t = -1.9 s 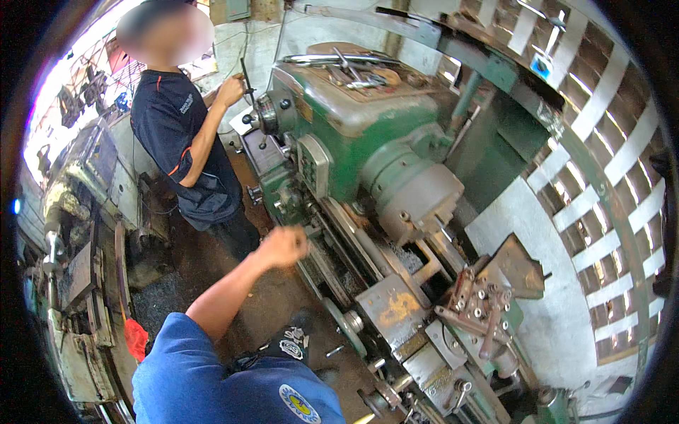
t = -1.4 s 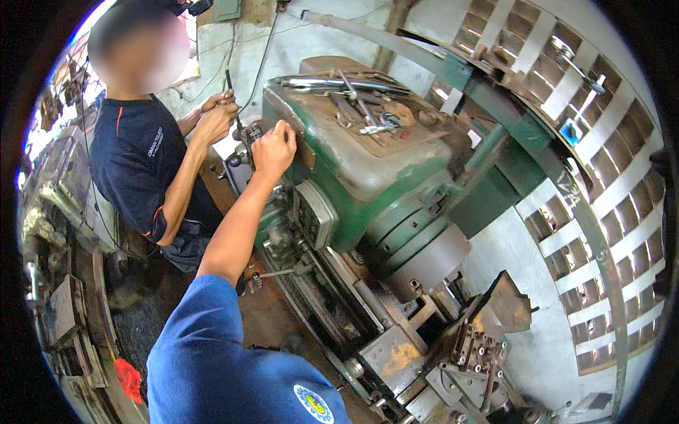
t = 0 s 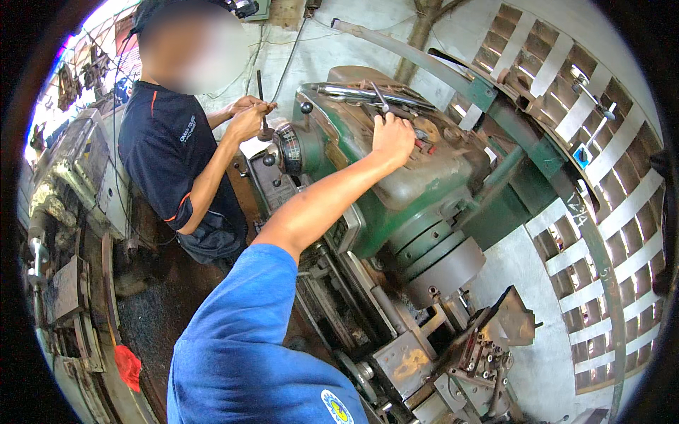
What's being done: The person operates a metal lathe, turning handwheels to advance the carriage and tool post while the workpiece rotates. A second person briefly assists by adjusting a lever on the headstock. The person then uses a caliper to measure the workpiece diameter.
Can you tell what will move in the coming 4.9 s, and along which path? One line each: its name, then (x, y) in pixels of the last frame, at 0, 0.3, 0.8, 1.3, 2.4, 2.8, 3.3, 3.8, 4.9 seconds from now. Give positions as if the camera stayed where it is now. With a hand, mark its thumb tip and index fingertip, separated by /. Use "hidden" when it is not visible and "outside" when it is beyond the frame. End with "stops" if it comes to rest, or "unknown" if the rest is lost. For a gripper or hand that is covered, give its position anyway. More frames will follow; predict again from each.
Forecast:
blue-framed micrometer: (418, 128) (422, 122) (502, 318) (473, 336) (461, 306) stops
left hand: (410, 136)/(399, 130) (417, 124)/(403, 125) (466, 309)/(464, 332) (456, 331)/(443, 332) (485, 272)/(483, 258) (485, 273)/(483, 258) (484, 272)/(482, 258) (480, 271)/(480, 253) (476, 276)/(477, 252)
right hand: outside outside (481, 390)/(491, 368) (468, 338)/(466, 336) (452, 302)/(454, 302) stops

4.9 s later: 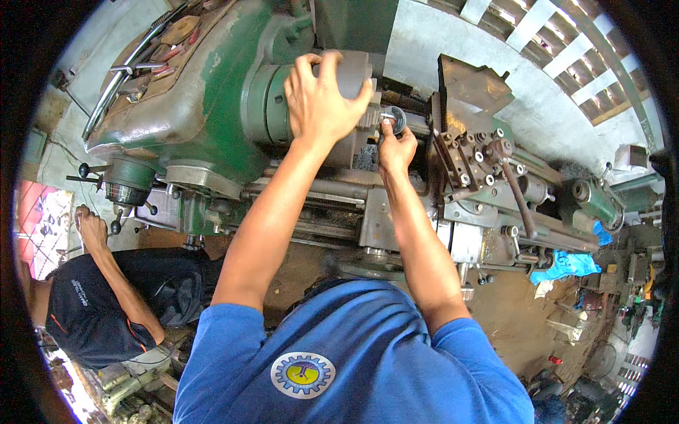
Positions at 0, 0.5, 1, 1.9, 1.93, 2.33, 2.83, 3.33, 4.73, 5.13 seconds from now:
gray cylindrical lathe chuck: (342, 102) (341, 103) (341, 104) (339, 117) stops
left hand: (362, 84)/(334, 61) (360, 95)/(333, 72) (366, 83)/(337, 74) (371, 63)/(341, 45) (372, 62)/(340, 46) (373, 58)/(340, 43) (372, 56)/(340, 42) (372, 53)/(336, 37) (371, 65)/(342, 52) (372, 65)/(341, 54)
right hand: (383, 121)/(384, 123) (384, 120)/(384, 120) (383, 119)/(383, 119) (386, 124)/(387, 124) (387, 124)/(388, 124) (397, 122)/(399, 122) (384, 119)/(383, 120) stops

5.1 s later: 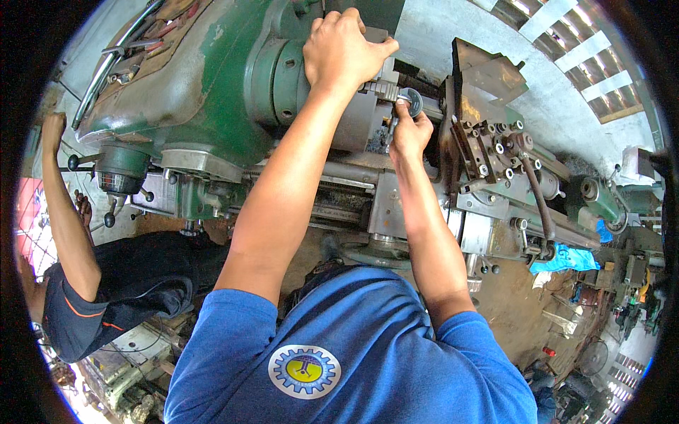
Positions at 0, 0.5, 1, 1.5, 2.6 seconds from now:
gray cylindrical lathe chuck: (351, 93) (353, 94) (350, 85) (353, 80) (346, 86)
left hand: (390, 44)/(357, 30) (389, 43)/(359, 30) (385, 51)/(357, 42) (373, 109)/(345, 102) (387, 58)/(367, 36)

